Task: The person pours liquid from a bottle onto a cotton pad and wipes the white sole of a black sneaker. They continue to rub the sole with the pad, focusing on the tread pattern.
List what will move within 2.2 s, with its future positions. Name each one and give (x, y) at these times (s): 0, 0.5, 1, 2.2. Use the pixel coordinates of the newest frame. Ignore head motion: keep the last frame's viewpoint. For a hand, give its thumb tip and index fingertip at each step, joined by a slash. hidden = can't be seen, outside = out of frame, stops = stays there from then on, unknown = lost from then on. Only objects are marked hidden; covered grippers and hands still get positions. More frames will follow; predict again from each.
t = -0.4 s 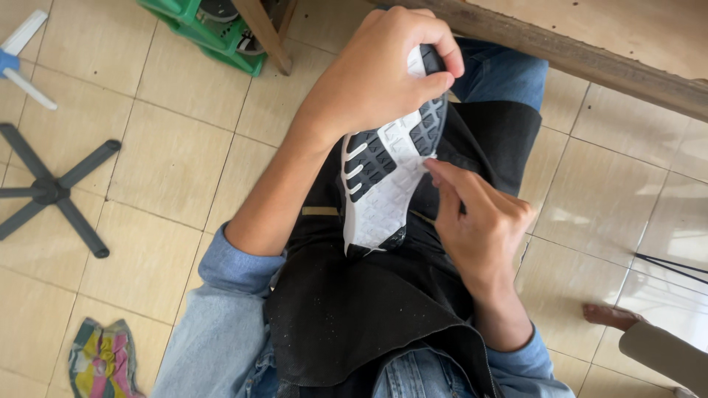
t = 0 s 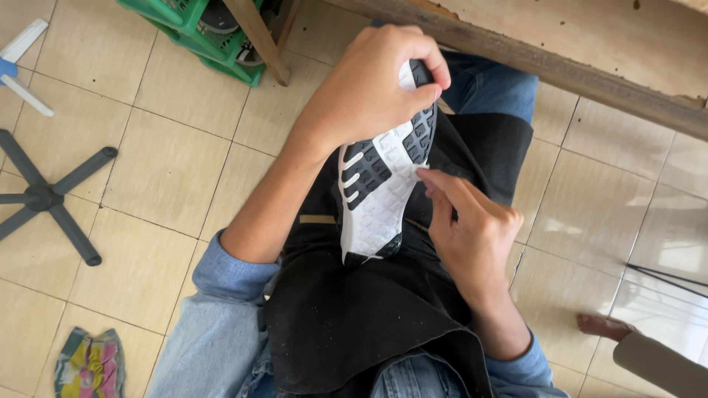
small white cotton pad: (420, 171) (438, 177) (428, 185) (431, 178)
left hand: (436, 89)/(441, 97) (448, 97)/(453, 102) (450, 96)/(458, 105) (444, 96)/(448, 101)
right hand: (446, 185)/(423, 180) (454, 189)/(445, 179) (452, 197)/(434, 188) (451, 189)/(437, 181)

